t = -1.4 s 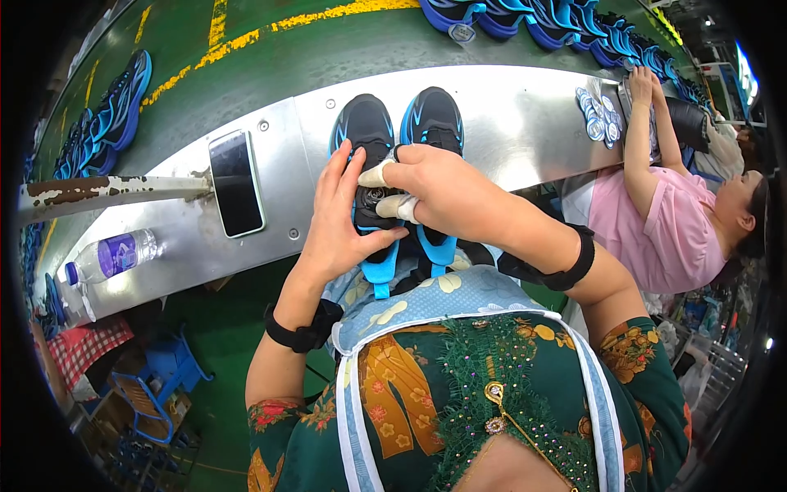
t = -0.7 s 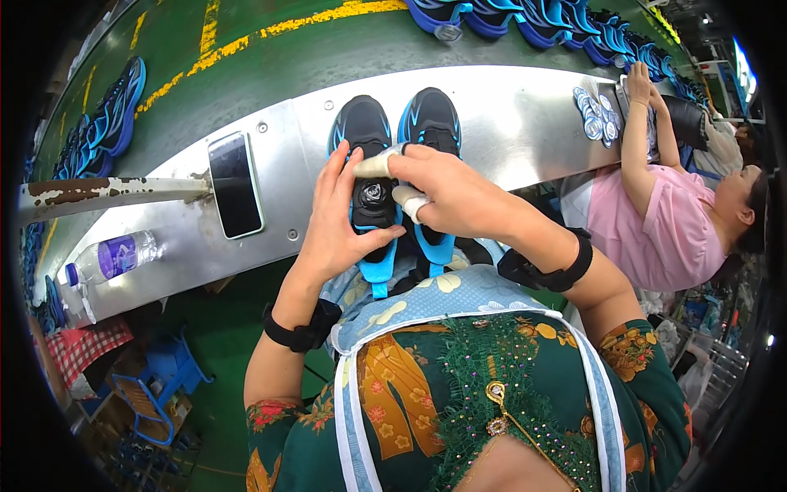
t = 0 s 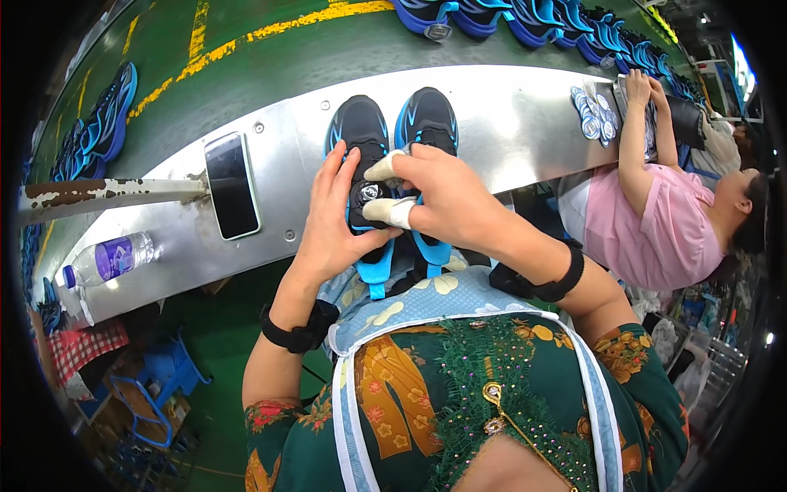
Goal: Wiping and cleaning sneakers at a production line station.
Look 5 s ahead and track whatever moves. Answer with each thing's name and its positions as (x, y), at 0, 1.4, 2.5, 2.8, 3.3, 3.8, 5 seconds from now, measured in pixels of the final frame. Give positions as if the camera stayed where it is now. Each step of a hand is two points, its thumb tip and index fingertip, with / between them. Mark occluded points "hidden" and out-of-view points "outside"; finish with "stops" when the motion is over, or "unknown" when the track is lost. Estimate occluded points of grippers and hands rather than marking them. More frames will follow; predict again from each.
black and blue sneaker: (364, 187) (321, 75) (252, 28) stops
black and blue sneaker: (427, 167) (379, 114) outside stops
black and blue sneaker: (425, 16) (425, 16) (472, 88) (479, 121) (479, 121) (479, 121) (500, 139)
black and blue sneaker: (481, 15) (481, 15) (480, 156) (461, 165) (453, 171) (457, 172) (484, 172)
right hand: (386, 205)/(372, 167) (471, 161)/(467, 135) (506, 145)/(505, 123) (466, 181)/(437, 142) (466, 198)/(436, 162) (456, 113)/(433, 66) (490, 190)/(476, 169)

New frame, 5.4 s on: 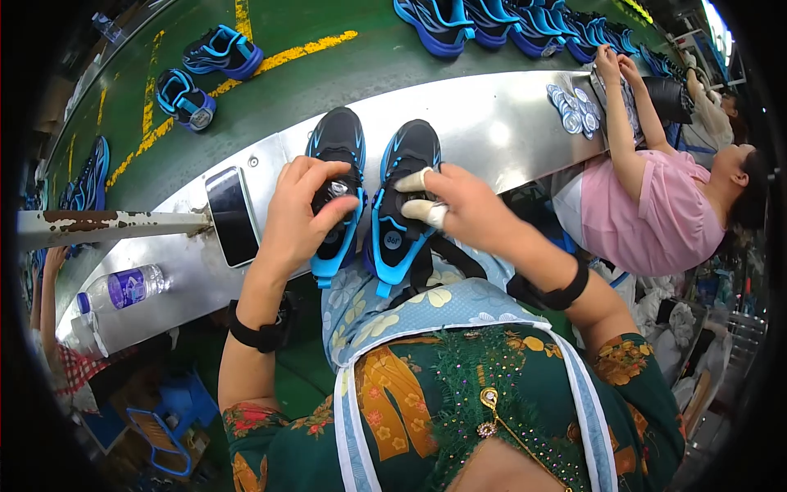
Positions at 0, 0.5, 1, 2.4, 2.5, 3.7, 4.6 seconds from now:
black and blue sneaker: (334, 191) (353, 185) (369, 179) (397, 178) (402, 176) (409, 168) (292, 38)
black and blue sneaker: (405, 203) (411, 197) (420, 196) (448, 191) (449, 189) (466, 178) (330, 40)
left hand: (350, 196)/(343, 176) (351, 192)/(355, 169) (358, 194)/(361, 171) (385, 194)/(386, 157) (391, 196)/(392, 159) (451, 202)/(464, 214) (291, 37)/(282, 12)
right hand: (411, 212)/(408, 187) (412, 210)/(419, 186) (416, 210)/(419, 184) (441, 208)/(453, 184) (442, 208)/(454, 186) (468, 204)/(454, 170) (499, 173)/(496, 148)

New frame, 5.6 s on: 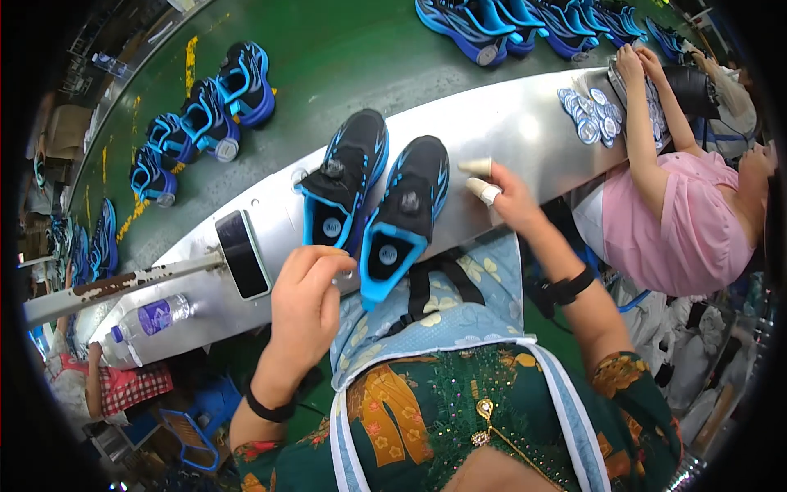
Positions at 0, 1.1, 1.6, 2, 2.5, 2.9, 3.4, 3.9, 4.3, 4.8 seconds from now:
black and blue sneaker: (342, 184) (346, 187) (351, 186) (363, 221) (375, 221) (392, 212) (392, 210) (402, 202) (402, 211) (407, 202)
black and blue sneaker: (406, 215) (416, 227) (496, 265) (496, 265) (496, 265) (496, 265) (509, 231) (505, 210) (484, 211) (479, 207)
left hand: (336, 285)/(352, 262) (401, 252)/(411, 257) (299, 198)/(309, 206) (349, 251)/(338, 223) (352, 253)/(362, 261) (330, 228)/(331, 226) (404, 224)/(397, 204) (410, 220)/(410, 198) (406, 233)/(409, 205) (416, 212)/(420, 185)
right hand: (468, 193)/(460, 165) (419, 246)/(405, 214) (358, 209)/(320, 194) (379, 229)/(346, 233) (387, 243)/(368, 235) (398, 229)/(399, 207) (459, 231)/(446, 206) (466, 222)/(466, 207) (454, 219)/(479, 198) (464, 213)/(478, 191)

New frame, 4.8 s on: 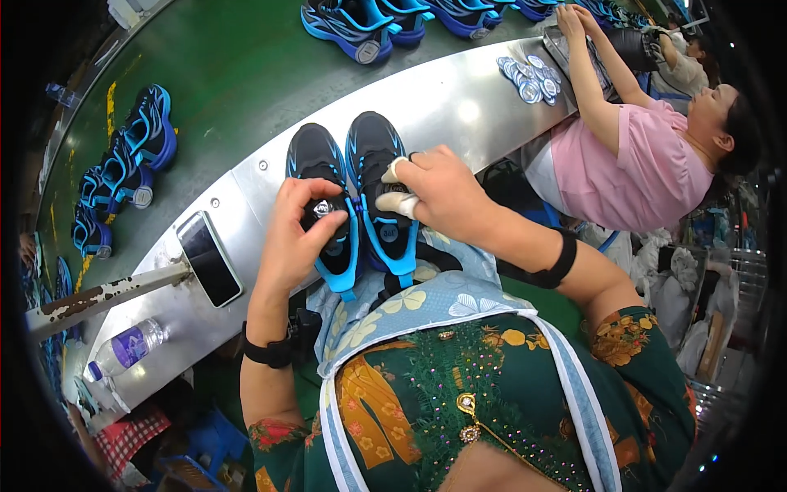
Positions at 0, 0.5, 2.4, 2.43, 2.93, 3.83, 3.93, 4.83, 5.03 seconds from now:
black and blue sneaker: (322, 207) (330, 203) (344, 191) (344, 191) (349, 195) (168, 132) stops
black and blue sneaker: (382, 193) (387, 195) (400, 194) (207, 100) stops
black and blue sneaker: (401, 17) (401, 17) (401, 17) (401, 17) (401, 17) (401, 17) (401, 17) (395, 147) (393, 148)
left hand: (334, 216)/(334, 186) (339, 218)/(337, 186) (300, 215)/(299, 206) (306, 225)/(307, 220) (354, 250)/(352, 241) (274, 40)/(269, 22) (353, 39)/(344, 15) (378, 228)/(387, 226) (382, 216)/(385, 220)
right hand: (385, 207)/(396, 181) (394, 214)/(396, 186) (427, 190)/(415, 164) (431, 185)/(419, 160) (383, 181)/(366, 163) (457, 139)/(454, 130) (455, 139)/(451, 129) (427, 164)/(396, 128) (389, 177)/(349, 158)

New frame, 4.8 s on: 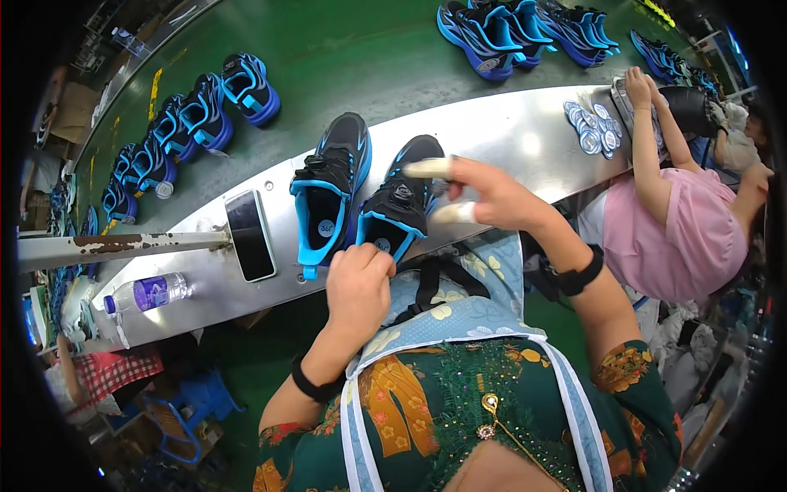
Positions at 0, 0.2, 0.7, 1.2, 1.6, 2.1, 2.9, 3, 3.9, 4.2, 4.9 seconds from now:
black and blue sneaker: (330, 191) (330, 191) (330, 191) (330, 191) (356, 217) (352, 218) (367, 236) (368, 241) (379, 232) (397, 228) (391, 230)
black and blue sneaker: (400, 203) (395, 206) (393, 221) (382, 260) (382, 260) (382, 260) (428, 240) (429, 243) (442, 227) (465, 225) (459, 221)
left hand: (375, 271)/(385, 272) (385, 258)/(387, 263) (393, 249)/(397, 260) (327, 213)/(317, 200) (340, 208)/(345, 215) (395, 266)/(382, 262) (403, 237)/(408, 212) (400, 241)/(411, 214) (392, 245)/(400, 215) (401, 247)/(408, 209) (390, 242)/(398, 200)
right hand: (440, 218)/(413, 174) (398, 222)/(359, 198) (425, 237)/(397, 219) (387, 180)/(354, 147) (398, 222)/(358, 207) (390, 216)/(384, 192) (448, 233)/(448, 207) (450, 241)/(452, 216) (437, 228)/(448, 200) (453, 225)/(455, 200) (465, 209)/(459, 173)

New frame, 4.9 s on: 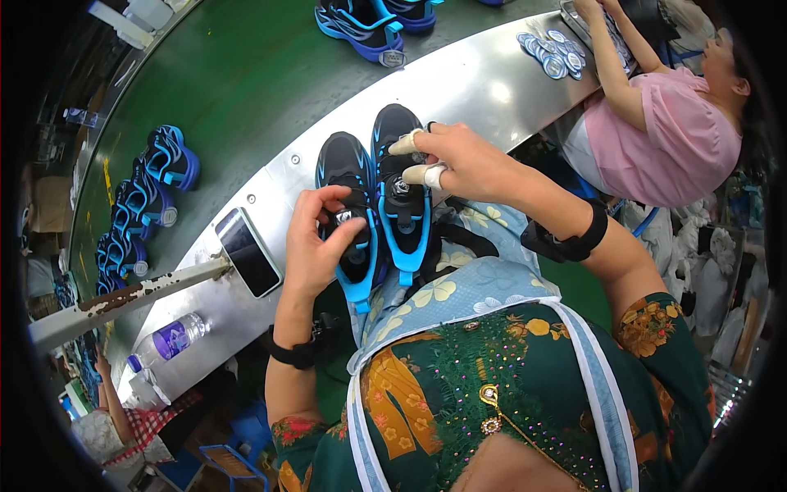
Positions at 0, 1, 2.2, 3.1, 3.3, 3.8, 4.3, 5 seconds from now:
black and blue sneaker: (349, 218) (350, 219) (343, 220) (340, 217) (342, 216) (344, 194) stops
black and blue sneaker: (402, 188) (403, 188) (407, 187) (407, 187) (407, 187) (408, 185) (408, 181) (418, 170)
left hand: (353, 230)/(350, 191) (355, 243)/(346, 192) (335, 251)/(362, 251) (347, 274)/(346, 252) (372, 272)/(347, 232) (400, 234)/(367, 188) (393, 207)/(416, 207) (399, 189)/(420, 201)
right hand: (409, 178)/(394, 149) (411, 169)/(397, 157) (361, 245)/(341, 224) (420, 150)/(402, 129) (427, 202)/(397, 168) (396, 201)/(395, 171) (404, 198)/(399, 173) (412, 187)/(406, 172)

